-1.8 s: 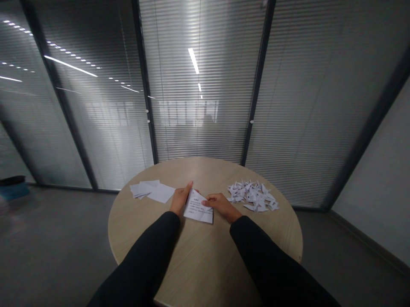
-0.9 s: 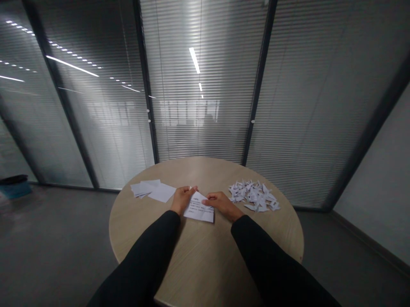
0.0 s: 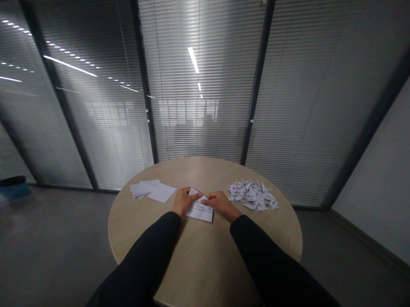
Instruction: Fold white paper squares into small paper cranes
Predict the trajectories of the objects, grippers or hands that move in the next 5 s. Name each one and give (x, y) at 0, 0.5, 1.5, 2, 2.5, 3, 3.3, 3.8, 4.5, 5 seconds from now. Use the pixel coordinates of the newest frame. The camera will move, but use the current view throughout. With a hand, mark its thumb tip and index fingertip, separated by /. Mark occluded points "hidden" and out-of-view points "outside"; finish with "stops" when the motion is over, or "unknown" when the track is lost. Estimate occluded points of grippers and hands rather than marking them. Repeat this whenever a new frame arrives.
white paper square with writing: (199, 207) (199, 206) (200, 209) (197, 207) (194, 201) (208, 200) (208, 202) (201, 201) (197, 193) (200, 195)
left hand: (203, 194)/(199, 196) (201, 191)/(198, 196) (201, 191)/(200, 199) (196, 187)/(195, 195) (191, 184)/(191, 191) (201, 193)/(201, 195) (202, 195)/(202, 196) (202, 195)/(202, 200) (197, 191)/(197, 193) (204, 198)/(204, 195)
right hand: (201, 202)/(204, 204) (201, 200)/(204, 203) (202, 198)/(203, 201) (202, 198)/(203, 201) (206, 196)/(207, 198) (215, 186)/(215, 188) (214, 187)/(215, 189) (210, 191)/(206, 182) (203, 204)/(201, 201) (204, 197)/(208, 194)

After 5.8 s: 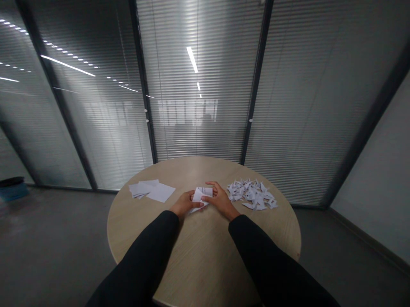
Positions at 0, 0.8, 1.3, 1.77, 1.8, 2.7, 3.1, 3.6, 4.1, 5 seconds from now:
left hand: (205, 206)/(204, 196) (202, 198)/(198, 195) (201, 196)/(192, 182) (200, 192)/(195, 186) (200, 192)/(195, 187) (202, 194)/(197, 189) (201, 195)/(196, 190) (200, 194)/(196, 189) (199, 190)/(196, 190) (191, 183)/(192, 184)
right hand: (203, 198)/(206, 184) (205, 194)/(206, 191) (207, 192)/(208, 190) (205, 194)/(205, 191) (205, 195)/(205, 191) (203, 197)/(204, 196) (203, 197)/(203, 196) (202, 199)/(203, 196) (200, 204)/(203, 200) (201, 206)/(204, 203)

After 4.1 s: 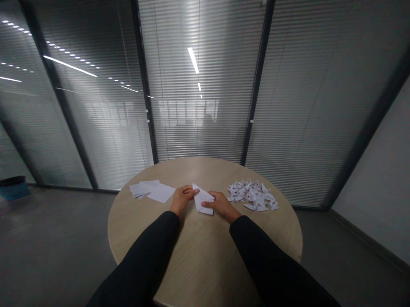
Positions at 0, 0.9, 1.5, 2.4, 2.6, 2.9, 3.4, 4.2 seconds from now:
left hand: (200, 191)/(197, 190) (192, 183)/(193, 185) (192, 183)/(194, 187) (193, 185)/(194, 190) (191, 182)/(193, 189) (187, 181)/(190, 190) (189, 182)/(190, 192) (200, 189)/(202, 196)

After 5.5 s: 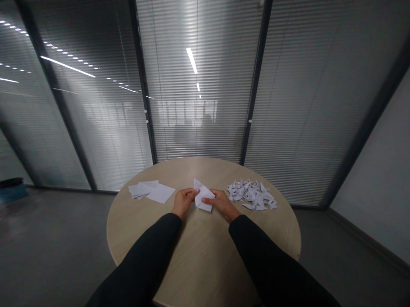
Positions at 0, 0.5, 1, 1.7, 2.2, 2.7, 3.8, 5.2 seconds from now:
white paper square with writing: (203, 196) (205, 195) (208, 191) (207, 189) (203, 195) (203, 210) (206, 210) (206, 194)
left hand: (200, 191)/(199, 196) (201, 191)/(197, 202) (203, 194)/(204, 200) (202, 194)/(200, 202) (202, 190)/(203, 192) (207, 198)/(205, 206) (210, 208)/(206, 213) (200, 191)/(200, 200)
right hand: (202, 200)/(202, 196) (204, 198)/(204, 195) (206, 194)/(206, 191) (206, 193)/(205, 189) (202, 199)/(201, 196) (203, 194)/(204, 191) (208, 189)/(208, 193) (209, 188)/(207, 191)

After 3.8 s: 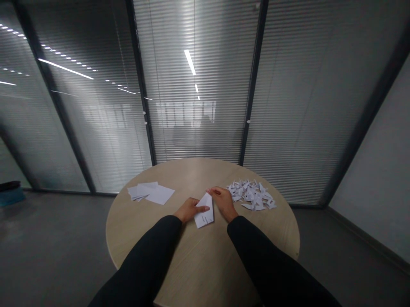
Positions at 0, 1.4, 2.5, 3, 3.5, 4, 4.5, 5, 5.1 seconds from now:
white paper square with writing: (204, 211) (204, 194) (201, 189) (202, 188) (202, 188) (202, 188) (202, 189) (198, 192) (199, 193)
left hand: (209, 208)/(205, 213) (199, 192)/(199, 200) (199, 193)/(194, 180) (199, 194)/(195, 179) (199, 194)/(197, 182) (199, 195)/(196, 182) (194, 192)/(195, 184) (193, 187)/(191, 181) (195, 189)/(193, 184)
right hand: (207, 189)/(207, 193) (208, 189)/(206, 191) (207, 190)/(208, 184) (209, 189)/(209, 185) (209, 188)/(209, 183) (209, 187)/(208, 184) (209, 188)/(206, 186) (206, 191)/(203, 194) (205, 192)/(203, 194)

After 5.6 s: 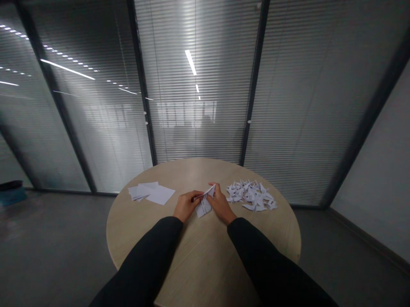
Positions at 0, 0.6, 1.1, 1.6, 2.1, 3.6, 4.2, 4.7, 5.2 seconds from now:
white paper square with writing: (204, 202) (201, 198) (199, 198) (196, 200) (195, 202) (198, 207) (198, 209) stops
left hand: (201, 198)/(205, 194) (198, 191)/(198, 192) (194, 188)/(196, 190) (189, 185)/(193, 191) (194, 189)/(191, 190) (199, 190)/(198, 194) (197, 189)/(196, 196) (191, 187)/(193, 197) (197, 189)/(195, 200)
right hand: (208, 195)/(209, 185) (207, 191)/(207, 186) (207, 192)/(203, 185) (208, 196)/(199, 195) (205, 198)/(197, 193) (200, 203)/(201, 205) stops

